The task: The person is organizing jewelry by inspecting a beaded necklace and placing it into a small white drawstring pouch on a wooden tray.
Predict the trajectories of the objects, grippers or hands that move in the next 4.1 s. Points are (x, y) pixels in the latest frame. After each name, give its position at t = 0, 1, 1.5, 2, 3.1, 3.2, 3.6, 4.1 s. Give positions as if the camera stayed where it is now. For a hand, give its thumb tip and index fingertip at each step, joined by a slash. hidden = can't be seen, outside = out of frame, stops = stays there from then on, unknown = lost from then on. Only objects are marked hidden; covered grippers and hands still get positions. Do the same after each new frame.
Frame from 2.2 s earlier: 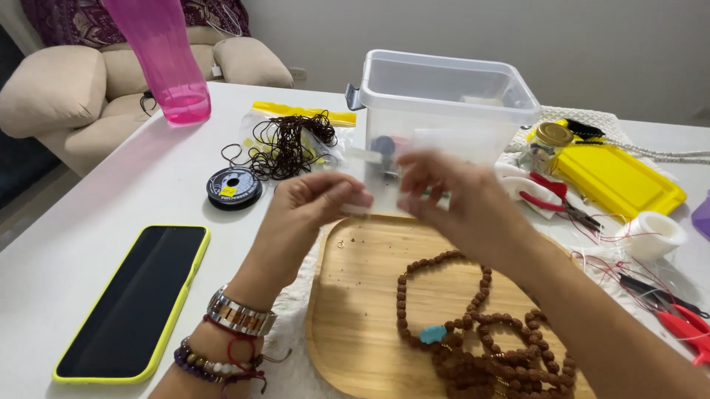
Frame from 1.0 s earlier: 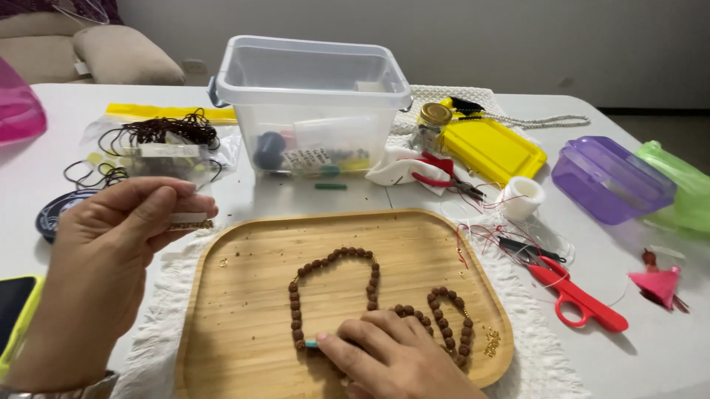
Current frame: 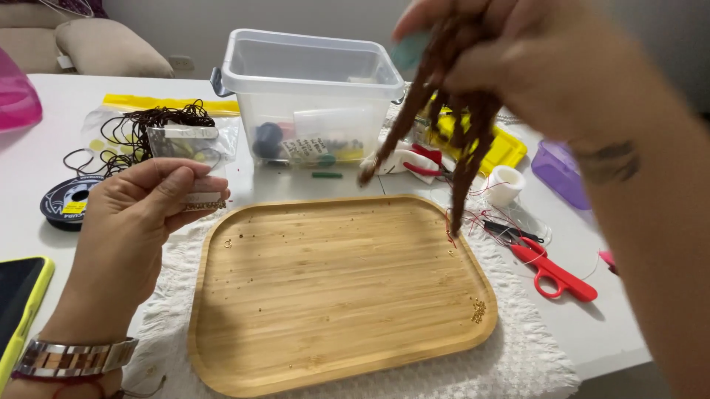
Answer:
brown beaded necklace with turquoise pendant: (449, 100) (339, 275) stops
small clear bag of gold beads: (189, 164) (299, 230) (307, 242) (304, 240) (284, 226) (266, 208) hidden hidden
clear plastic storage box: (311, 100) (311, 100) (311, 100) (311, 100) (309, 100) (310, 100) (326, 160) (324, 167)
left hand: (191, 171)/(206, 167) (292, 232)/(299, 235) (276, 229)/(304, 232) (293, 238)/(308, 230) (274, 230)/(281, 227) (255, 215)/(260, 204) (245, 165)/(259, 174) (307, 183)/(327, 179)
right hand: (452, 90)/(401, 41) (309, 235)/(310, 231) (319, 223)/(320, 227) (313, 238)/(318, 227) (342, 118)/(329, 77) (351, 110)/(335, 109) (364, 226)/(347, 212) (361, 236)/(343, 221)

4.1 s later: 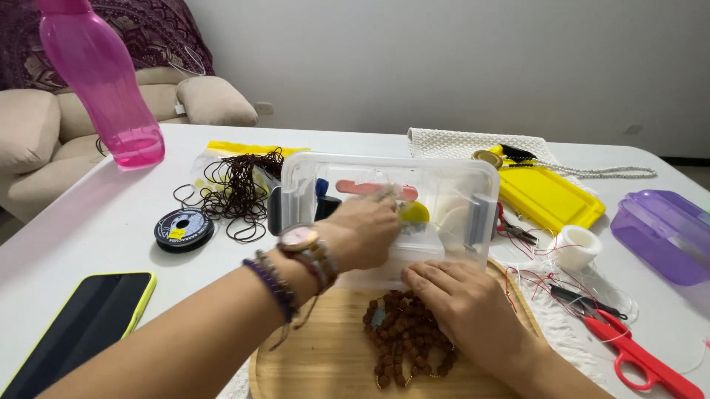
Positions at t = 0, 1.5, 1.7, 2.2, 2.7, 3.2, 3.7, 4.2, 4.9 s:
clear plastic storage box: (388, 218) (394, 185) (394, 188) (394, 188) (395, 202) (398, 204) (398, 202) (393, 195) (369, 156)
clear bag with handwritten label: hidden (395, 209) (398, 200) (413, 184) (420, 199) (426, 214) (443, 215) (426, 207) (406, 196)
small translucent plastic case: hidden (396, 175) (395, 171) (412, 172) (430, 173) (419, 173) (422, 173) (414, 195) hidden
left hand: (372, 231)/(389, 228) (357, 185)/(364, 180) (354, 187)/(362, 182) (366, 188)/(375, 186) (365, 197)/(377, 185) (362, 196)/(372, 182) (357, 194)/(369, 182) (376, 195)/(385, 189) (347, 200)/(349, 189)
right hand: (421, 289)/(404, 272) (410, 213)/(406, 199) (419, 201)/(405, 181) (423, 188)/(425, 165) (409, 240)/(418, 257) (435, 231)/(428, 213) (449, 224)/(456, 193) (431, 265)/(418, 239) (406, 158)/(403, 155)

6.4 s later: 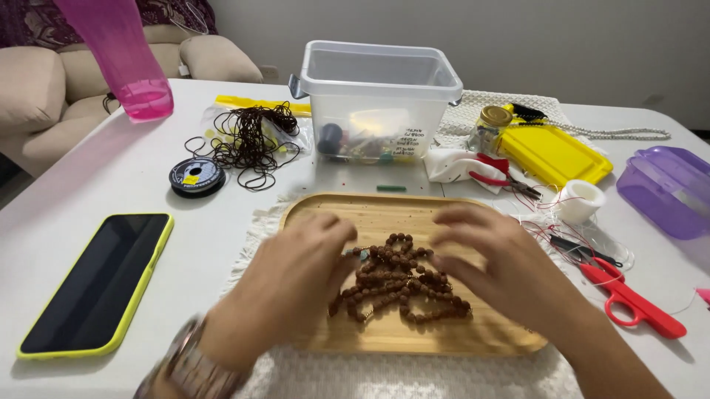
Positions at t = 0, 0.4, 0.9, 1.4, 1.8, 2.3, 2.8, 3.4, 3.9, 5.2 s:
brown beaded necklace with turquoise pendant: (396, 284) (397, 268) (397, 274) (417, 175) (387, 238) (373, 166) (317, 188) (393, 146) (403, 248) (438, 268)
left hand: (358, 263)/(351, 256) (362, 206)/(365, 222) (377, 209)/(377, 204) outside (351, 103)/(346, 98) (310, 123)/(327, 118) (347, 118)/(342, 141) (401, 42)/(410, 67) (416, 228)/(419, 204) (417, 223)/(431, 225)
right hand: (431, 262)/(430, 254) (388, 217)/(379, 213) (383, 240)/(370, 218) (422, 209)/(408, 196) (414, 207)/(400, 201) (424, 219)/(404, 178) (424, 202)/(402, 169) (412, 206)/(403, 210) (418, 207)/(423, 232) (517, 142)/(371, 114)

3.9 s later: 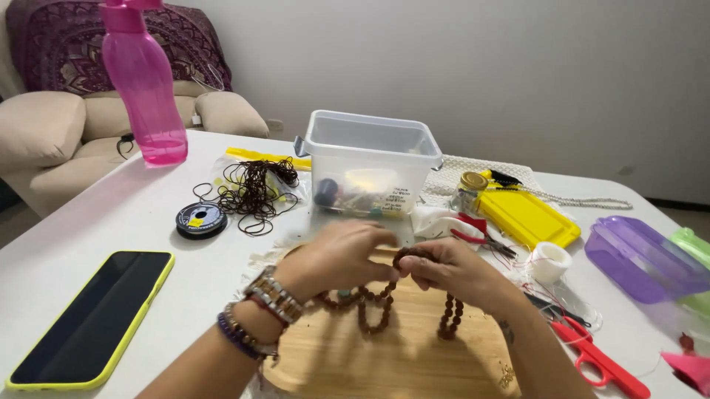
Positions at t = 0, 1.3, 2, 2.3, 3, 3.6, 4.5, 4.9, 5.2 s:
brown beaded necklace with turquoise pendant: (386, 297) (413, 314) (457, 305) (472, 311) (505, 301) (504, 304) (407, 241) (403, 305) (460, 271)
left hand: (398, 278)/(402, 257) (398, 274)/(411, 276) (382, 241)/(389, 239) (407, 262)/(404, 271) (417, 310)/(428, 306) (392, 268)/(403, 239) (387, 247)/(392, 200) (407, 247)/(404, 235) (435, 247)/(449, 225)
right hand: (400, 260)/(404, 283) (476, 209)/(361, 180) (408, 231)/(399, 237) (525, 214)/(384, 198) (480, 213)/(430, 206) (417, 255)/(398, 249) (379, 193)/(387, 177) (355, 178)/(351, 165) (357, 154)/(350, 152)

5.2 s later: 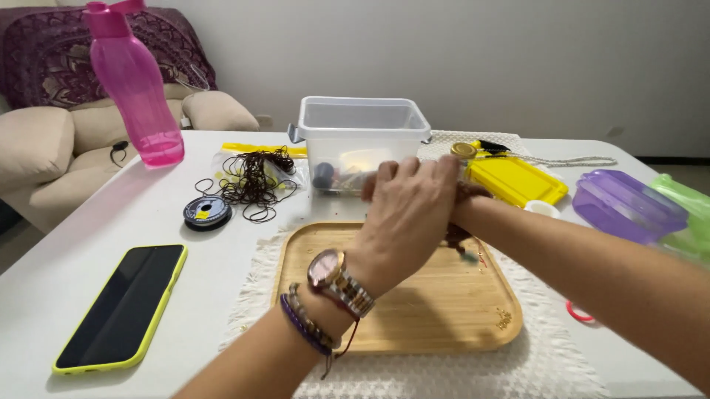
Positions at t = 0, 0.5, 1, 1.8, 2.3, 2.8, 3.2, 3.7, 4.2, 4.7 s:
brown beaded necklace with turquoise pendant: (459, 227) (434, 192) (429, 245) (414, 218) (446, 220) (421, 196) (431, 210) (449, 210) (472, 208) (471, 230)
left hand: (434, 208)/(446, 186) (426, 207)/(389, 124) (436, 202)/(442, 177) (398, 257)/(404, 248) (370, 256)/(384, 250) (392, 276)/(416, 250) (398, 281)/(417, 278) (352, 226)/(350, 217) (290, 156)/(309, 172) (313, 169)/(320, 181)
right hand: (352, 130)/(345, 129) (357, 162)/(345, 146) (366, 273)/(346, 259) (340, 182)/(338, 175) (361, 186)/(366, 186) (318, 160)/(314, 157) (332, 201)/(317, 168) (346, 178)/(335, 164) (363, 170)/(364, 159) (353, 190)/(342, 185)

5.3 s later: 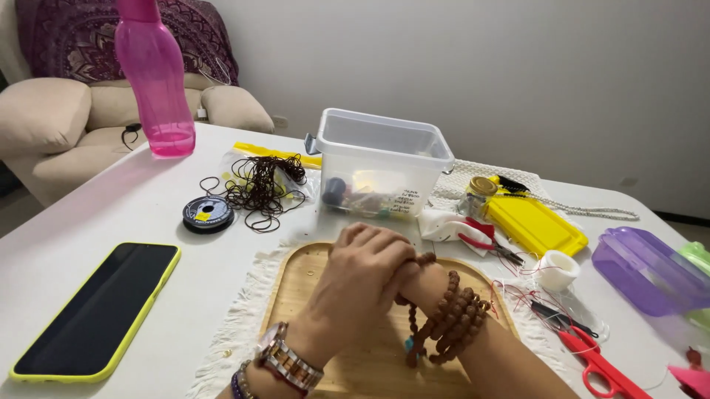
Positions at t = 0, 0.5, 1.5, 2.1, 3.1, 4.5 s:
brown beaded necklace with turquoise pendant: (451, 316) (483, 295) (464, 318) (467, 310) (408, 290) (438, 323)
left hand: (407, 263)/(411, 256) (350, 231)/(344, 238) (414, 287)/(411, 274) (473, 370)/(455, 372) (265, 175)/(277, 195) (311, 201)/(320, 207)
right hand: (381, 267)/(378, 264) (371, 214)/(351, 209) (372, 185)/(366, 177) (369, 196)/(365, 192) (392, 242)/(375, 237) (381, 317)/(344, 283)

